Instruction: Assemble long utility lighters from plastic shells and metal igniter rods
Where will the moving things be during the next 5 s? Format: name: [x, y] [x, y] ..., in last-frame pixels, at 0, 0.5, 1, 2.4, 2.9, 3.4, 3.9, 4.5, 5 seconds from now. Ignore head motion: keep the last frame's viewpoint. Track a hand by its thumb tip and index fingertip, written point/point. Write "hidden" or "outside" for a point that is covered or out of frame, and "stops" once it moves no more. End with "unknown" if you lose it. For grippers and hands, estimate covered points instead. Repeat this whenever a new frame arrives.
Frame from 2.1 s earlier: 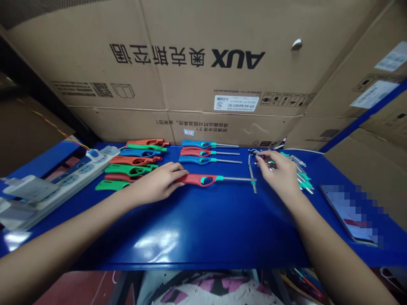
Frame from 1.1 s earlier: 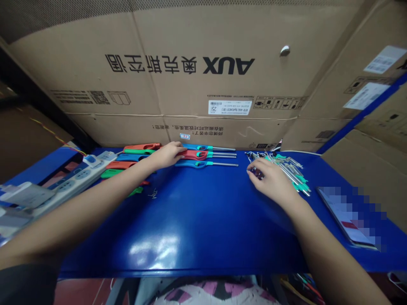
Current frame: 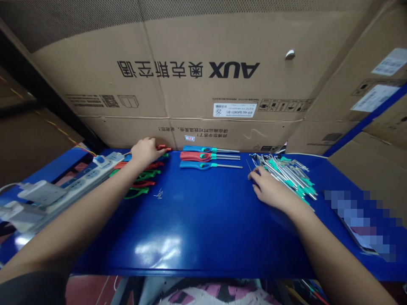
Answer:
orange lighter shell base half: [158, 148] [160, 149] [202, 180] [214, 204] [218, 203] [209, 196] [204, 194] stops
orange lighter shell cover half: [158, 147] [160, 147] [203, 178] [214, 190] [216, 190] [208, 184] [201, 181] stops
metal igniter rod with green tip: hidden hidden hidden hidden hidden [260, 153] [225, 186] [231, 195] [232, 198]
left hand: [167, 149]/[157, 148] [161, 150]/[159, 148] [202, 183]/[204, 180] [199, 194]/[201, 186] [209, 210]/[215, 201] [199, 200]/[204, 198] [202, 195]/[205, 177] [199, 191]/[204, 191] [200, 193]/[205, 192]
right hand: [255, 185]/[248, 181] [251, 182]/[246, 178] [230, 192]/[223, 179] [230, 201]/[239, 203] [272, 171]/[275, 170] [265, 162]/[267, 163] [228, 189]/[226, 189] [233, 196]/[232, 197] [233, 199]/[232, 201]

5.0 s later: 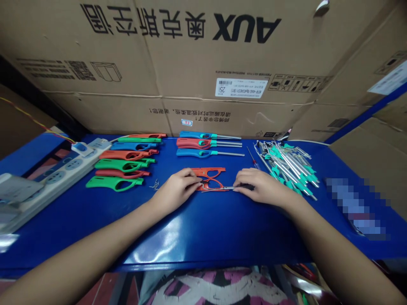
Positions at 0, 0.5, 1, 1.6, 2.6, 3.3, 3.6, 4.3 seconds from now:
metal igniter rod with green tip: [234, 188] [232, 187] [233, 185] [235, 186] [235, 188] [242, 179] stops
left hand: [201, 183]/[205, 182] [199, 184]/[203, 186] [201, 186]/[206, 186] [202, 194]/[201, 189] [205, 197]/[210, 189] [206, 198]/[213, 194] stops
right hand: [235, 189]/[234, 191] [234, 185]/[237, 190] [235, 185]/[236, 188] [236, 185]/[236, 188] [233, 188]/[236, 190] [225, 197]/[220, 192] [223, 198]/[221, 196] [227, 190]/[220, 187]

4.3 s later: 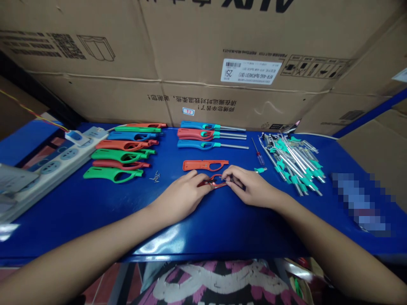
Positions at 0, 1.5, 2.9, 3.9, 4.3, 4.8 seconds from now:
orange lighter shell base half: [214, 182] [214, 182] [213, 187] [207, 191] [209, 190] [211, 190]
metal igniter rod with green tip: [245, 175] [259, 183] stops
green plastic trigger: hidden hidden [225, 177] [215, 187] stops
right hand: [230, 184]/[223, 181] [283, 154]/[281, 153] [233, 179]/[230, 179] [226, 192]/[223, 194] [228, 191]/[223, 193] [229, 194]/[222, 193]

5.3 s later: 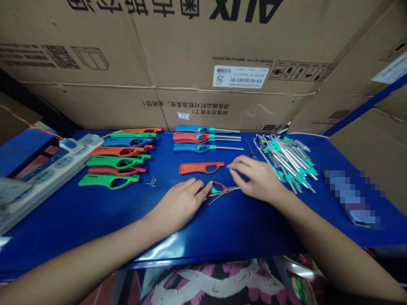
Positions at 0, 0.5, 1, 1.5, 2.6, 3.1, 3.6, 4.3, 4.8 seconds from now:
small metal lighter insert: hidden hidden hidden hidden [201, 179] [205, 187] stops
left hand: [202, 197]/[213, 185] [202, 197]/[215, 187] [209, 193]/[208, 190] [207, 196]/[216, 184] [205, 179]/[202, 184] [211, 189]/[215, 187] [213, 191]/[217, 190] stops
right hand: [233, 172]/[228, 169] [276, 158]/[276, 159] [275, 158]/[277, 161] [272, 161]/[276, 161] [217, 195]/[218, 197] [219, 193]/[215, 195] [220, 191]/[217, 194] [221, 187]/[218, 190] [219, 187]/[217, 190]

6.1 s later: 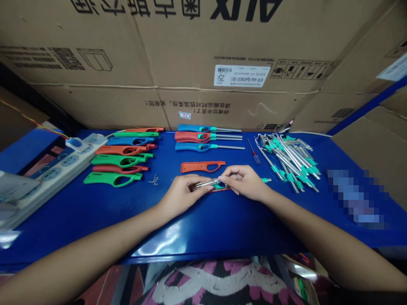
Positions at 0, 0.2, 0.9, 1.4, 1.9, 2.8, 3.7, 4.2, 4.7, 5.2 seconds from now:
left hand: [213, 187]/[215, 183] [213, 188]/[215, 183] [212, 186]/[214, 179] [205, 191]/[206, 187] [205, 189]/[207, 189] [205, 188]/[204, 189] [207, 193]/[216, 187] [208, 196]/[221, 189] [205, 189]/[215, 186] [191, 169]/[194, 168]
right hand: [218, 178]/[222, 182] [217, 179]/[222, 184] [220, 174]/[223, 179] [227, 164]/[224, 163] [222, 183]/[214, 182] [223, 194]/[207, 190] [226, 186]/[225, 187] [229, 184]/[225, 187] [232, 182]/[224, 179] [233, 174]/[224, 165]

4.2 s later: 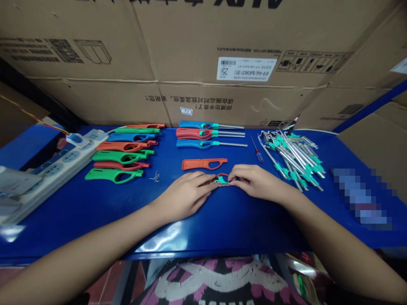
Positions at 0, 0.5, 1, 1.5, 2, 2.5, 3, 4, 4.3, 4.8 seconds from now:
orange lighter shell base half: [217, 181] [216, 182] [213, 184] [213, 184] [211, 184] [212, 184] [213, 179] [210, 186] [212, 183] [206, 174]
orange lighter shell cover half: [204, 164] [204, 164] [206, 161] [212, 179] [212, 180] [212, 181] [213, 177] [210, 183] [212, 180] [206, 171]
metal igniter rod with green tip: hidden hidden hidden hidden [267, 179] [265, 179] [268, 175] [272, 164] [267, 169] [236, 163]
left hand: [210, 194]/[222, 186] [206, 187]/[217, 184] [192, 166]/[195, 165] [204, 181]/[209, 173] [202, 189]/[206, 180] [203, 188]/[205, 181] [207, 184]/[206, 179] [212, 175]/[209, 196] [210, 190]/[211, 182] [202, 180]/[200, 175]
right hand: [231, 182]/[227, 185] [234, 180]/[225, 176] [235, 172]/[226, 163] [227, 183]/[221, 169] [223, 188]/[219, 176] [221, 187]/[217, 176] [227, 181]/[227, 178] [234, 175]/[221, 173] [227, 179]/[220, 175] [245, 162]/[243, 159]

